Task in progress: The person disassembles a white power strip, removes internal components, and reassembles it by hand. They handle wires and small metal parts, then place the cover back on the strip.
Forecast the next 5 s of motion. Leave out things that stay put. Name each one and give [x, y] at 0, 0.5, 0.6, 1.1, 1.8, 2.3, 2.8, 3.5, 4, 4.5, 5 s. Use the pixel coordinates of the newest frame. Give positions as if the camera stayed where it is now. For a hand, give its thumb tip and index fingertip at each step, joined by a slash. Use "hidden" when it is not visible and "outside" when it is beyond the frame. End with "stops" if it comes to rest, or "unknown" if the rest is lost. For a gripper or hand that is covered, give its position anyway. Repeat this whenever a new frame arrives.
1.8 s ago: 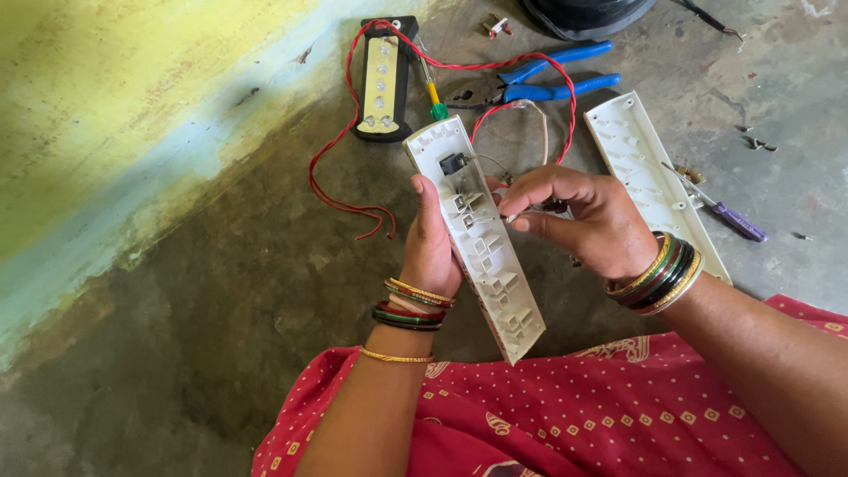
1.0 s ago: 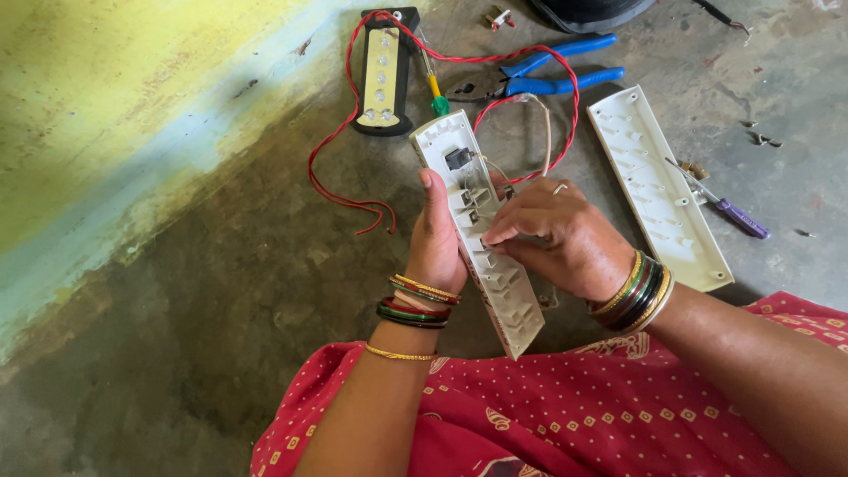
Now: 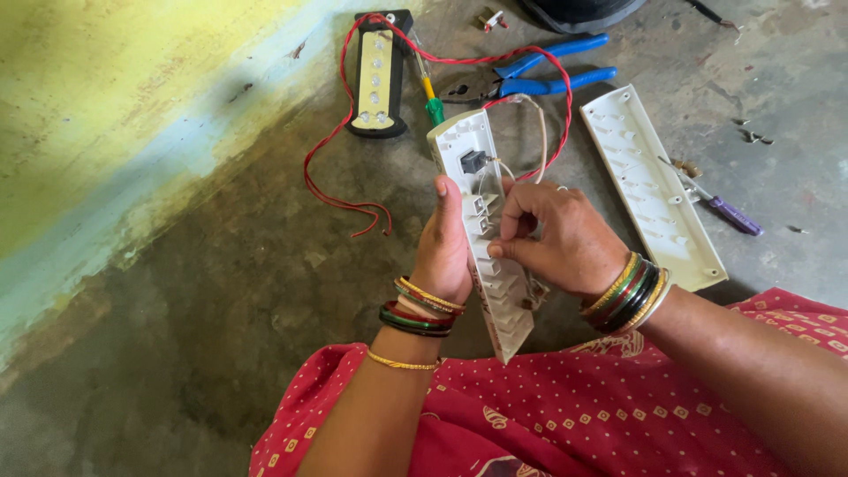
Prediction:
white power strip casing with black switch: [482, 235] [452, 232] [451, 232] [459, 206] [452, 194] [456, 198] [460, 202] [461, 200] [464, 203] [484, 212] [493, 212]
wire bundle with metal socket contacts: [530, 272] [503, 228] [493, 237] [504, 225] [510, 193] [503, 190] [511, 195] [535, 177] [525, 195] [524, 198] [518, 213]
left hand: [433, 180]/[506, 184] [351, 176]/[438, 148] [349, 175]/[439, 146] [401, 177]/[475, 160] [404, 176]/[460, 154] [410, 175]/[466, 158] [408, 178]/[483, 166] [420, 176]/[477, 169] [422, 179]/[486, 172] [450, 189]/[490, 173] [460, 193]/[495, 179]
right hand: [497, 251]/[519, 237] [510, 214]/[494, 216] [500, 238]/[478, 250] [516, 214]/[496, 198] [528, 191]/[531, 175] [516, 215]/[495, 187] [532, 175]/[522, 170] [549, 166]/[571, 132] [531, 189]/[533, 162] [505, 211]/[509, 189] [528, 208]/[528, 209]

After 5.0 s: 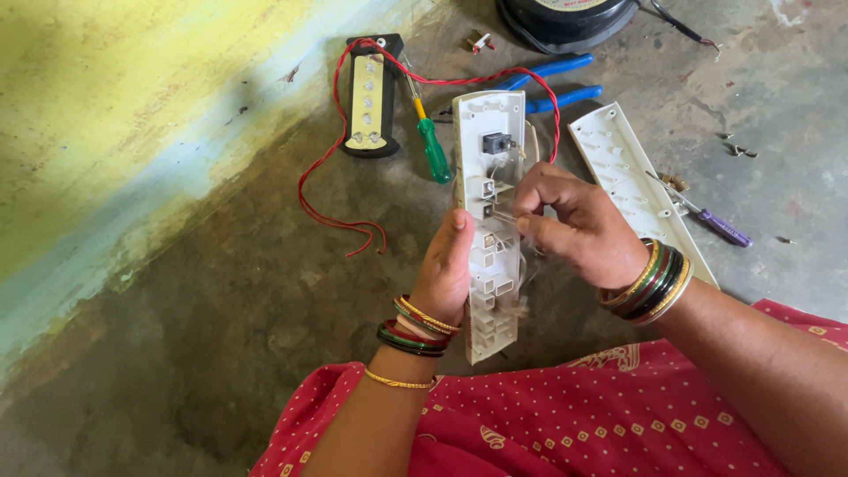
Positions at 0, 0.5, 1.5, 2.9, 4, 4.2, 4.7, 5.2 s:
white power strip casing with black switch: [490, 231] [484, 228] [456, 220] [479, 219] [459, 218] [453, 216] [468, 217] [462, 226]
wire bundle with metal socket contacts: [514, 232] [511, 238] [494, 235] [500, 246] [524, 196] [532, 186] [514, 230] [533, 210]
left hand: [458, 213]/[492, 199] [464, 213]/[487, 187] [411, 199]/[481, 195] [475, 225]/[489, 192] [420, 214]/[480, 190] [428, 210]/[458, 178] [464, 222]/[468, 184] [419, 199]/[485, 192]
right hand: [524, 227]/[524, 227] [520, 223]/[515, 222] [514, 241]/[508, 248] [506, 224]/[506, 219] [543, 174]/[534, 158] [565, 163]/[550, 147] [526, 213]/[508, 194] [569, 163]/[547, 152]

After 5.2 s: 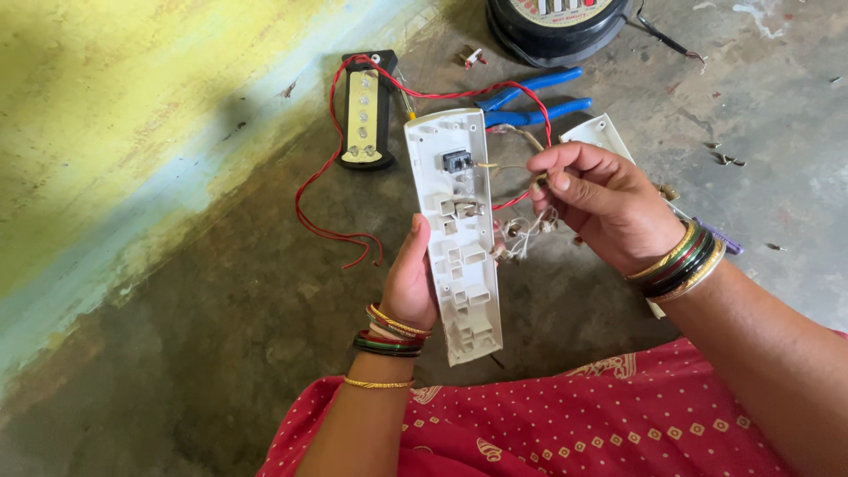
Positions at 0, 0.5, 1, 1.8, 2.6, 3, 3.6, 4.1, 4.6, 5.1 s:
white power strip casing with black switch: [457, 238] [474, 240] [476, 227] [484, 234] [488, 246] [474, 239] [474, 251] [487, 257] [468, 241] [472, 235]
wire bundle with metal socket contacts: [527, 223] [509, 231] [500, 256] [507, 248] [509, 267] [496, 255] [508, 242] [504, 259] [501, 238] [509, 236]
left hand: [415, 212]/[480, 205] [449, 245]/[476, 203] [492, 270]/[478, 195] [503, 278]/[482, 204] [498, 282]/[493, 228] [478, 255]/[478, 207] [445, 222]/[484, 216] [473, 235]/[500, 221] [433, 216]/[482, 214] [439, 220]/[482, 214]
right hand: [561, 177]/[540, 166] [519, 228]/[515, 205] [516, 245]/[509, 216] [511, 243]/[507, 214] [514, 244]/[513, 225] [511, 219]/[508, 205] [527, 207]/[537, 181] [506, 233]/[509, 215] [516, 238]/[505, 217] [526, 211]/[517, 180]

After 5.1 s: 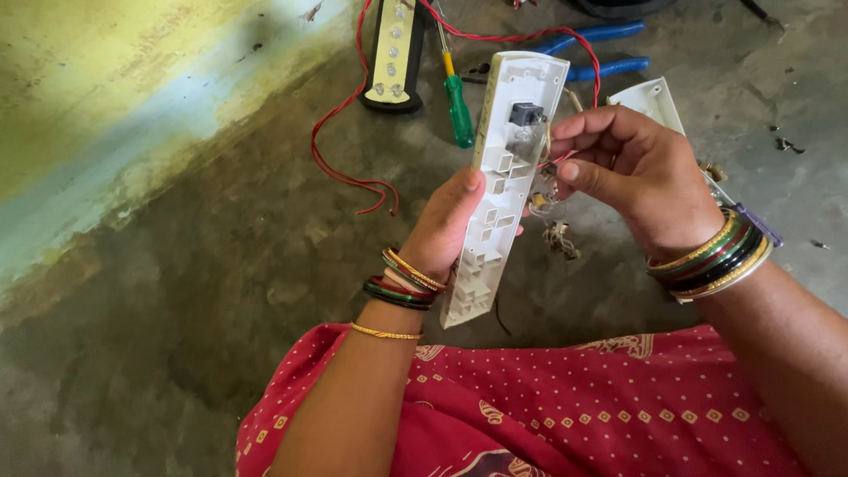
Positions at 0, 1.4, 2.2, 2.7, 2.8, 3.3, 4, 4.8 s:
white power strip casing with black switch: [502, 193] [415, 162] [370, 159] [369, 158] [367, 156] [391, 167] [387, 161] [404, 161]
wire bundle with metal socket contacts: [545, 197] [441, 167] [401, 156] [397, 161] [397, 162] [412, 152] [415, 161] [425, 147]
left hand: [472, 172]/[514, 173] [412, 187]/[418, 100] [358, 185]/[370, 98] [351, 175]/[372, 103] [349, 173]/[369, 105] [332, 138]/[376, 95] [362, 124]/[376, 70] [375, 127]/[396, 73]
right hand: [568, 171]/[562, 137] [440, 130]/[441, 115] [382, 120]/[393, 104] [368, 115]/[387, 103] [368, 118]/[384, 105] [373, 103]/[374, 101] [389, 96]/[400, 83] [409, 101]/[413, 88]

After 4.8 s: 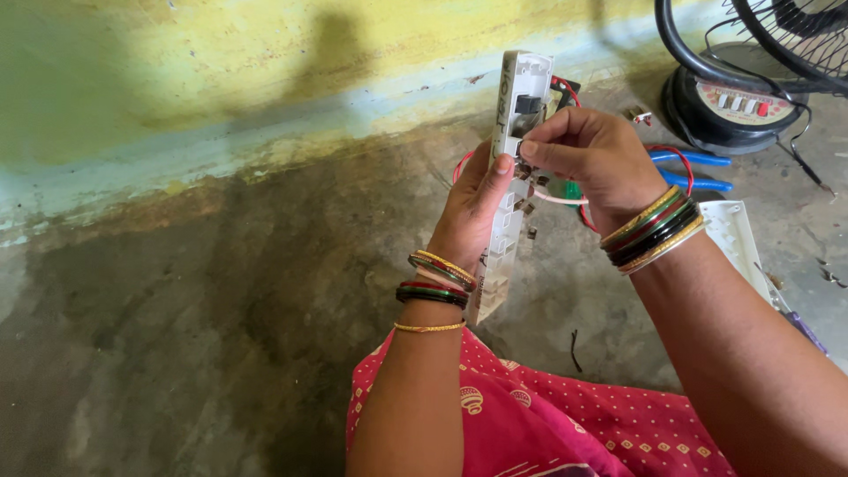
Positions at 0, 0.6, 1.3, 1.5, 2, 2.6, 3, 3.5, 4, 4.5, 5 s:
white power strip casing with black switch: [507, 193] [508, 196] [503, 183] [506, 179] [504, 177] [507, 176] [503, 171] [508, 178] [506, 187] [505, 195] [503, 199]
wire bundle with metal socket contacts: [527, 189] [541, 200] [526, 147] [530, 153] [535, 167] [535, 184] [537, 182] [533, 186] [537, 189] stops
left hand: [506, 158]/[523, 130] [478, 142]/[512, 137] [467, 141]/[515, 133] [478, 146]/[514, 129] [480, 145]/[503, 116] [490, 146]/[510, 107] [473, 148]/[499, 111] [487, 141]/[510, 110] [496, 137]/[521, 122] [504, 141]/[527, 129] [501, 132]/[531, 138]
right hand: [531, 151]/[536, 143] [526, 153]/[528, 141] [522, 160]/[537, 132] [522, 163]/[534, 142] [523, 167]/[530, 147] [524, 166]/[524, 153] [526, 182]/[532, 151] [531, 174]/[525, 150] [535, 175]/[547, 144] [539, 166]/[556, 139] [530, 175]/[543, 148]

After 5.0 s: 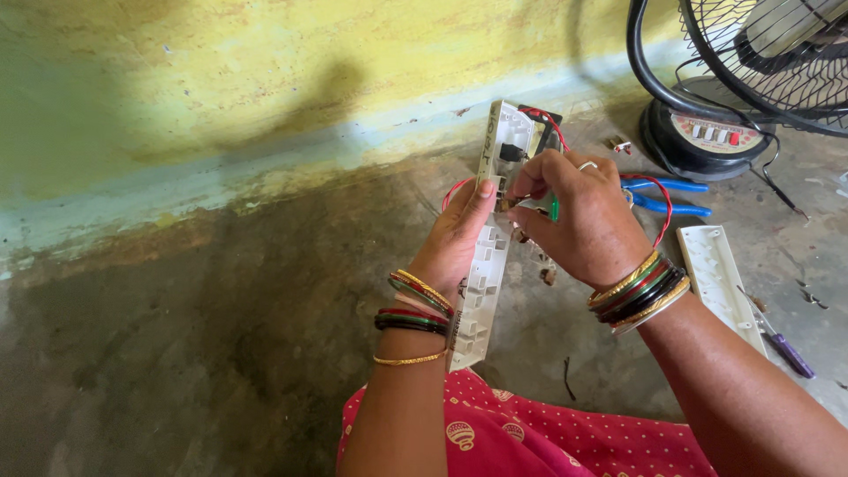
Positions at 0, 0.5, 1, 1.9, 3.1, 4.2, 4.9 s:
white power strip casing with black switch: [489, 238] [492, 239] [494, 243] [487, 235] [491, 200] [493, 222] [491, 228]
wire bundle with metal socket contacts: [523, 231] [527, 213] [526, 262] [518, 210] [522, 186] [518, 189] [522, 202]
left hand: [485, 177]/[514, 181] [487, 184]/[515, 183] [479, 182]/[512, 183] [463, 173]/[496, 172] [500, 228]/[491, 162] [468, 199]/[496, 170] [459, 188]/[504, 189]
right hand: [513, 217]/[524, 193] [513, 206]/[520, 187] [511, 210]/[511, 203] [515, 212]/[506, 197] [518, 208]/[515, 202] [529, 206]/[542, 187] [524, 214]/[530, 192]

